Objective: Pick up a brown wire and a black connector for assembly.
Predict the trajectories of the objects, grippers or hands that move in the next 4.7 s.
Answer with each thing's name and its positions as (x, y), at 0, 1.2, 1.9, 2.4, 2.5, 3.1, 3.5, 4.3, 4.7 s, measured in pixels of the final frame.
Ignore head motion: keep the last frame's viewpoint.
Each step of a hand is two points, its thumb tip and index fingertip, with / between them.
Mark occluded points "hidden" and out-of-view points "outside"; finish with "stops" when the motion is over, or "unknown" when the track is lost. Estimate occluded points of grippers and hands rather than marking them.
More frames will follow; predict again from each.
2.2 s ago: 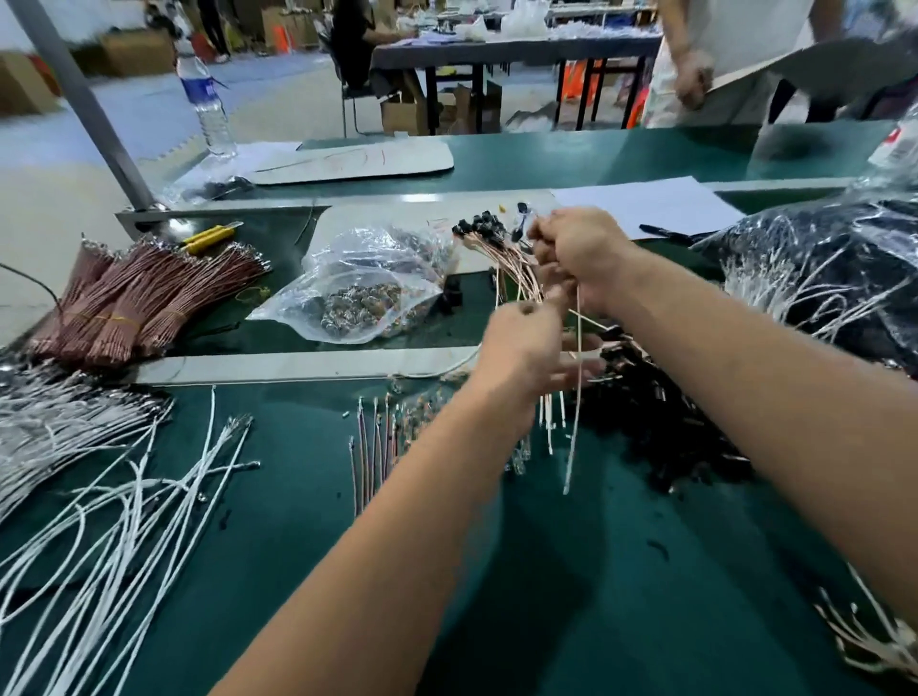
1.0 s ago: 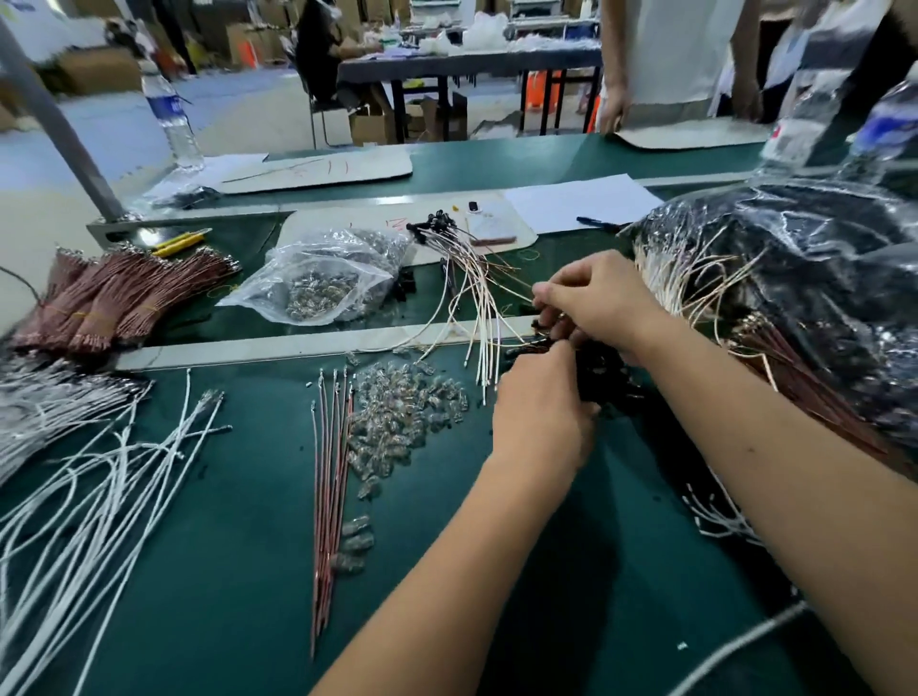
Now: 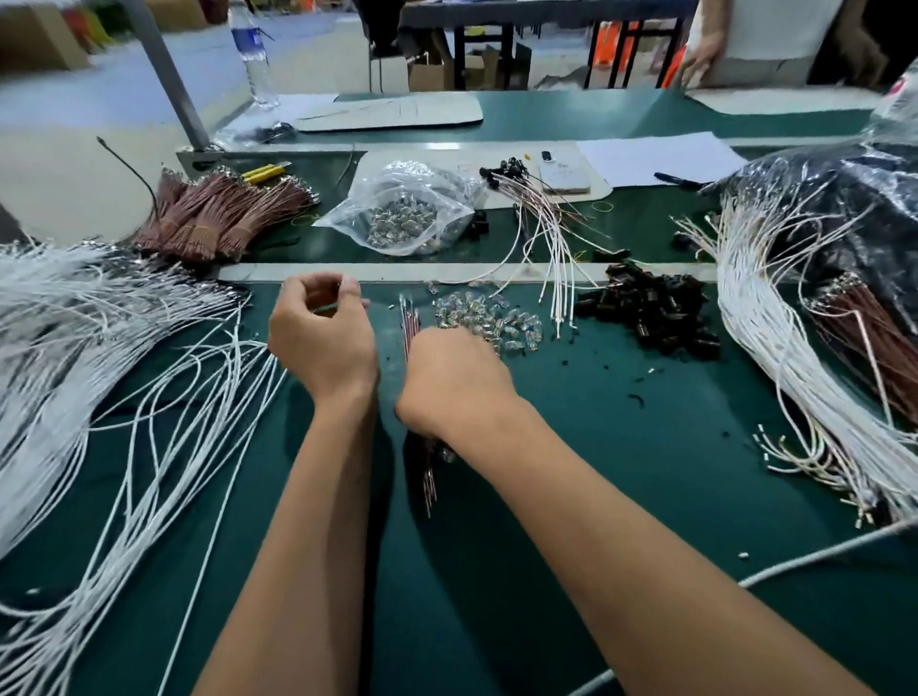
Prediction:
black connector: (321, 297) (545, 337) (560, 336) (554, 327) (557, 330) hidden hidden hidden hidden
brown wire: hidden (699, 277) (696, 279) (694, 308) (698, 308) (688, 310) (481, 277) (337, 465) (242, 375)
left hand: (347, 273)/(345, 280) (545, 356)/(537, 329) (561, 355)/(545, 340) (560, 347)/(541, 335) (562, 351)/(543, 337) (584, 361)/(567, 349) (560, 310)/(543, 306) (336, 311)/(322, 317) (240, 398)/(250, 385)
right hand: (421, 398)/(428, 383) (618, 304)/(631, 298) (609, 310)/(626, 304) (604, 308)/(625, 315) (608, 306)/(629, 313) (568, 330)/(584, 343) (542, 347)/(539, 369) (406, 351)/(424, 390) (273, 363)/(284, 359)

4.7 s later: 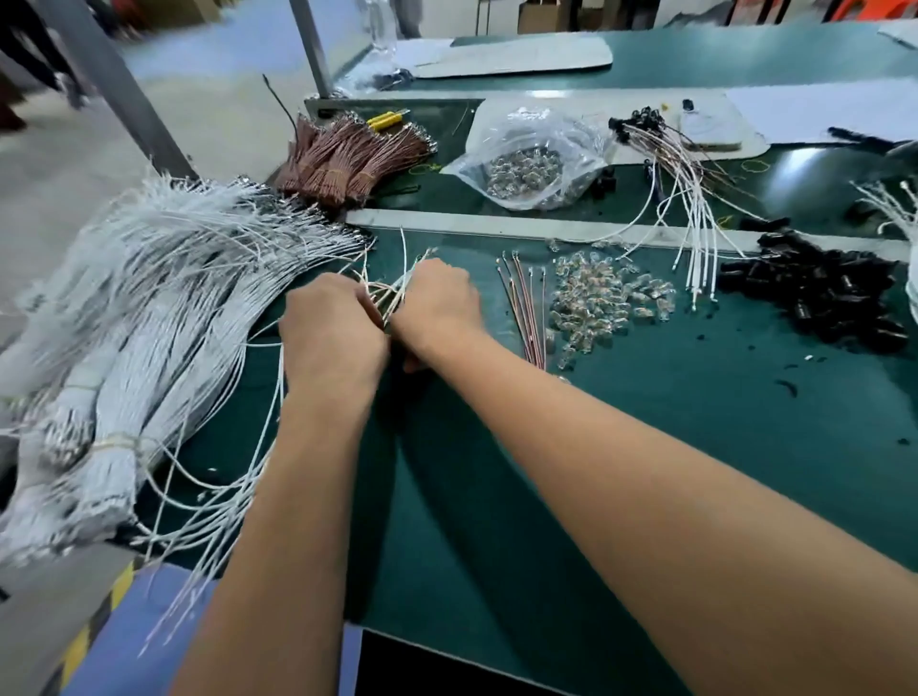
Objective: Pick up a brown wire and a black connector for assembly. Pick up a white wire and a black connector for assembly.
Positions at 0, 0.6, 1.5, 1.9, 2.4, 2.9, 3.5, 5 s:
black connector: hidden hidden hidden (701, 275) (707, 278) (716, 316) (716, 325) (725, 308)
brown wire: (373, 313) (469, 355) (636, 428) (689, 421) (702, 419) (659, 439) (606, 416) (585, 413)
white wire: hidden (460, 290) (824, 243) (732, 312) (761, 290) (889, 247) (881, 246) (900, 259)
left hand: (370, 334)/(378, 323) (453, 323)/(438, 310) (706, 299)/(701, 282) (718, 293)/(701, 269) (728, 297)/(698, 278) (714, 345)/(706, 304) (718, 349)/(708, 314) (709, 334)/(704, 303)
right hand: (397, 305)/(406, 302) (502, 228)/(504, 244) (796, 279)/(767, 309) (689, 337)/(693, 351) (712, 314)/(709, 333) (816, 269)/(814, 252) (785, 281)/(795, 267) (769, 287)/(791, 287)

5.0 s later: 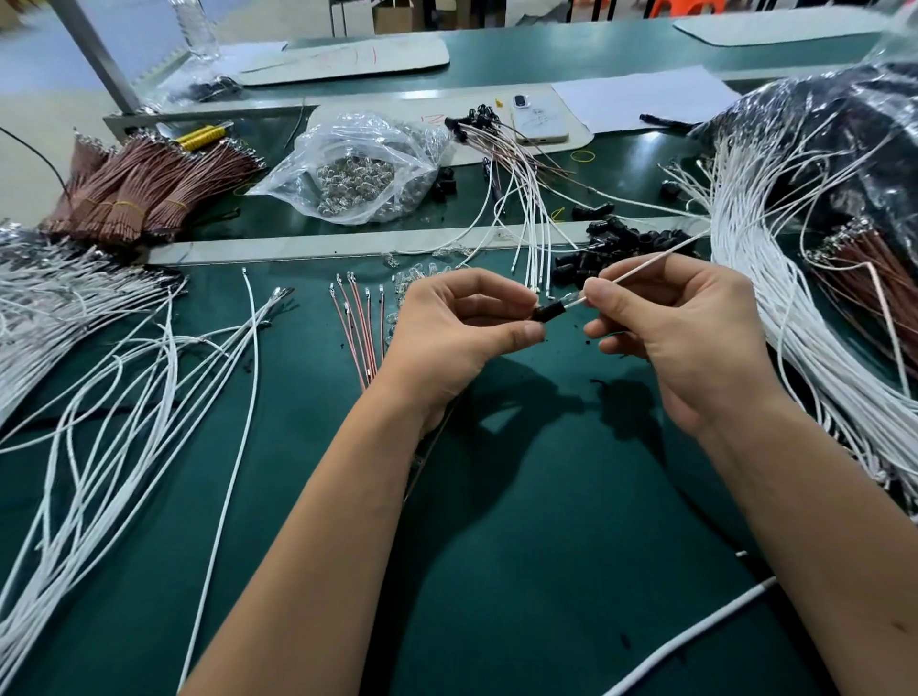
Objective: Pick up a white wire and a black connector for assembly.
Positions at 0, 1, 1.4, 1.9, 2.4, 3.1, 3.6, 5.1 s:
black connector: (548, 311) (554, 292) (559, 291) (660, 240) (539, 315) (530, 300) (497, 258) (543, 281)
brown wire: (430, 449) hidden hidden (569, 377) (607, 472) (562, 469) (538, 428) (505, 443)
white wire: (681, 244) (676, 257) (651, 250) (622, 318) (560, 446) (546, 420) (545, 402) (569, 467)
left hand: (540, 341)/(529, 309) (544, 314)/(536, 295) (560, 314)/(540, 297) (561, 473)/(565, 429) (533, 301)/(527, 306) (542, 322)/(531, 304) (509, 282)/(496, 267) (543, 307)/(538, 284)
right hand: (582, 284)/(601, 282) (619, 243)/(593, 287) (572, 265)/(576, 303) (673, 224)/(656, 244) (544, 298)/(528, 314) (525, 337)/(548, 317) (519, 349)/(523, 357) (537, 317)/(534, 331)

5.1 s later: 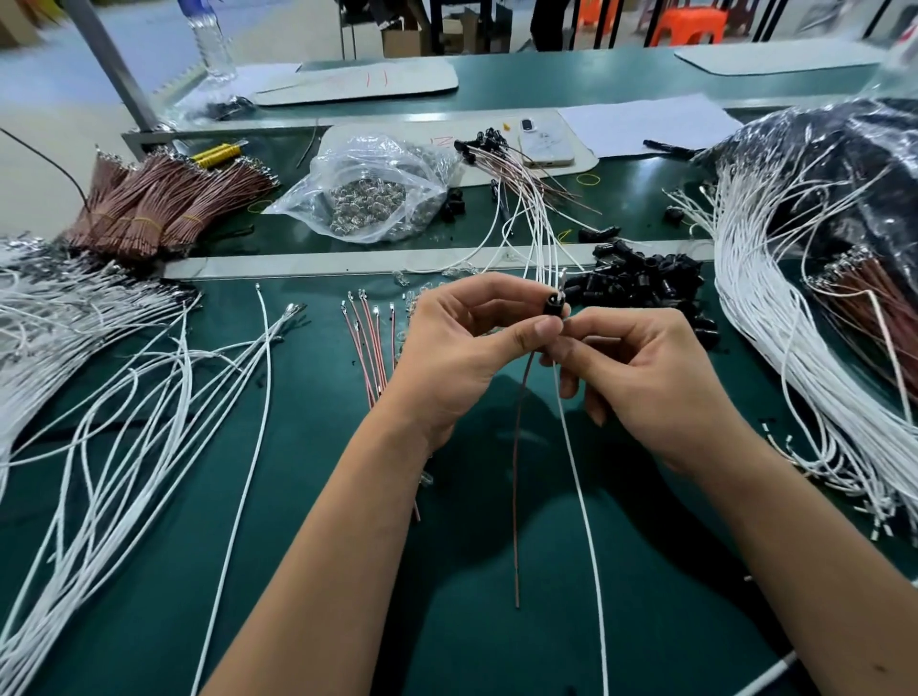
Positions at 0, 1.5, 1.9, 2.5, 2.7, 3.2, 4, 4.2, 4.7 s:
black connector: (554, 304) (554, 316) (551, 323) (548, 315) (547, 316) (535, 321) (560, 303) (557, 306) (551, 301)
brown wire: (515, 462) (505, 455) (505, 450) (503, 446) (502, 448) (523, 468) (518, 448) stops
white wire: (578, 488) (591, 500) (580, 505) (584, 506) stops
left hand: (554, 330)/(548, 307) (554, 313)/(551, 296) (553, 311)/(552, 302) (550, 302)/(549, 288) (548, 303)/(548, 287) (527, 302)/(527, 302) (557, 319)/(549, 299) (565, 334)/(550, 302) (556, 329)/(538, 300)
right hand: (547, 339)/(544, 352) (544, 350)/(548, 357) (545, 345)/(552, 348) (545, 348)/(548, 348) (543, 348)/(546, 346) (539, 363)/(543, 359) (552, 347)/(552, 345) stops

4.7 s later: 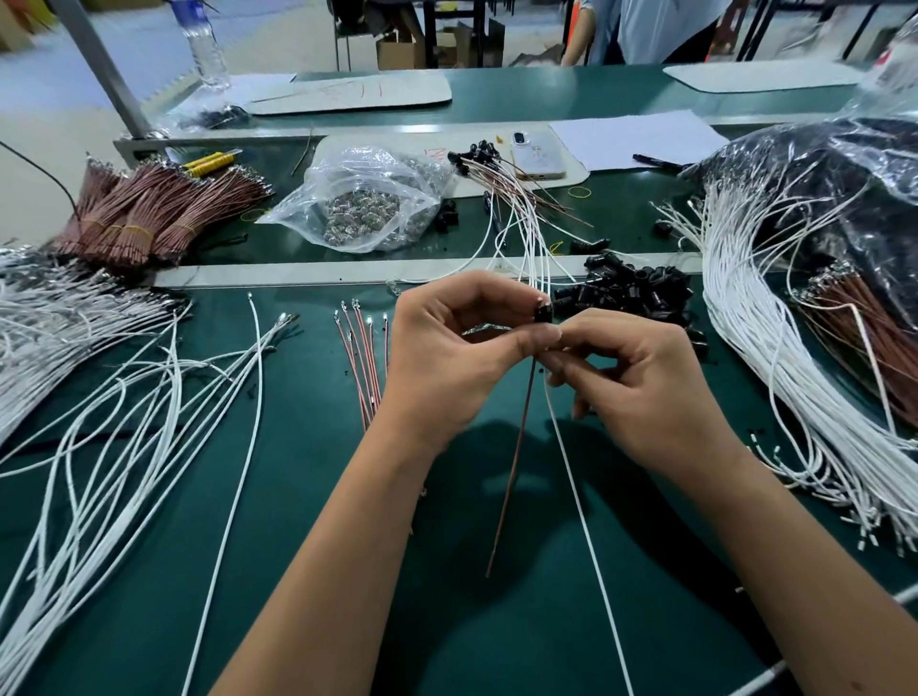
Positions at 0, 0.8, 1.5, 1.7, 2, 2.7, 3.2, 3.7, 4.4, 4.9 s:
black connector: (544, 313) (550, 329) (547, 323) (542, 321) (548, 329) (544, 319) (546, 322) (535, 319) (563, 315) (572, 316)
left hand: (549, 341)/(531, 312) (565, 356)/(542, 308) (562, 351)/(536, 305) (561, 351)/(532, 302) (565, 354)/(539, 308) (561, 346)/(534, 299) (562, 348)/(536, 301) (553, 343)/(522, 301) (561, 374)/(549, 349) (557, 380)/(545, 358)
right hand: (544, 358)/(534, 356) (541, 361)/(540, 368) (541, 364)/(543, 366) (539, 367)/(541, 367) (541, 368)/(541, 370) (544, 359)/(537, 356) (543, 359)/(535, 359) (538, 364)/(538, 347) (558, 338)/(570, 325) (559, 337)/(565, 320)

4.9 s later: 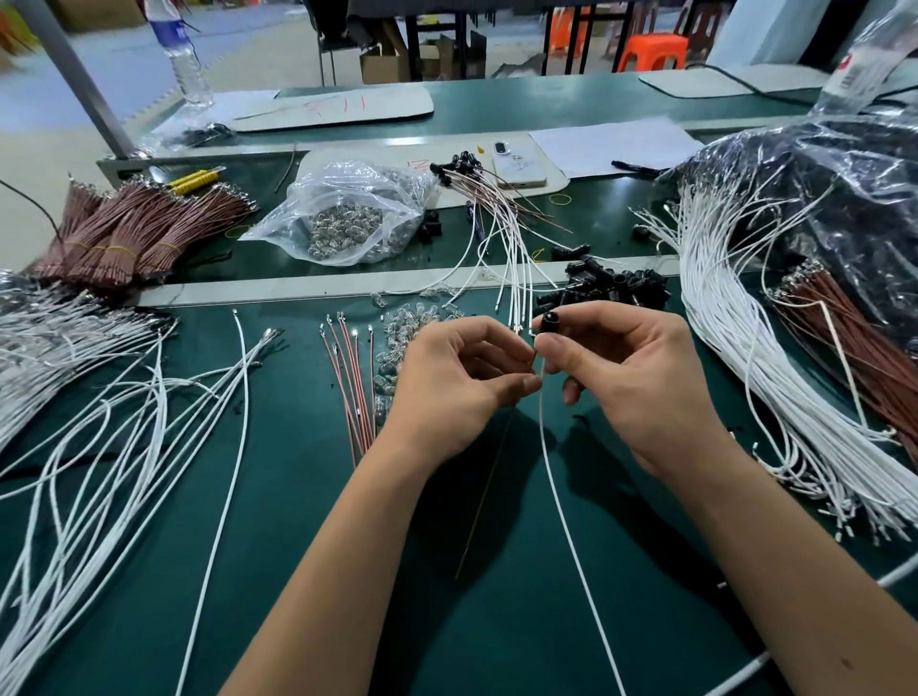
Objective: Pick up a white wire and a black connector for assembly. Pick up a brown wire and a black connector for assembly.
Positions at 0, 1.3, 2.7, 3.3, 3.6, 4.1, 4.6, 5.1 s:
black connector: (549, 323) (534, 338) (694, 273) (726, 216) (612, 67) (459, 77) hidden hidden
brown wire: (496, 462) (507, 371) (578, 347) (584, 288) (561, 201) hidden hidden hidden
white wire: (564, 519) (572, 519) (515, 459) (523, 416) (544, 276) (519, 214) (510, 222) (510, 222)
left hand: (538, 386)/(526, 364) (527, 357)/(522, 361) (555, 357)/(563, 392) (555, 335)/(575, 367) (540, 321)/(550, 340) (503, 259)/(498, 263) (543, 303)/(552, 290) (398, 276)/(392, 266)
right hand: (537, 344)/(542, 326) (521, 355)/(528, 328) (679, 273)/(680, 277) (596, 256)/(574, 283) (556, 149)/(538, 173) (490, 141)/(502, 164) (570, 209)/(575, 221) (462, 331)/(482, 351)

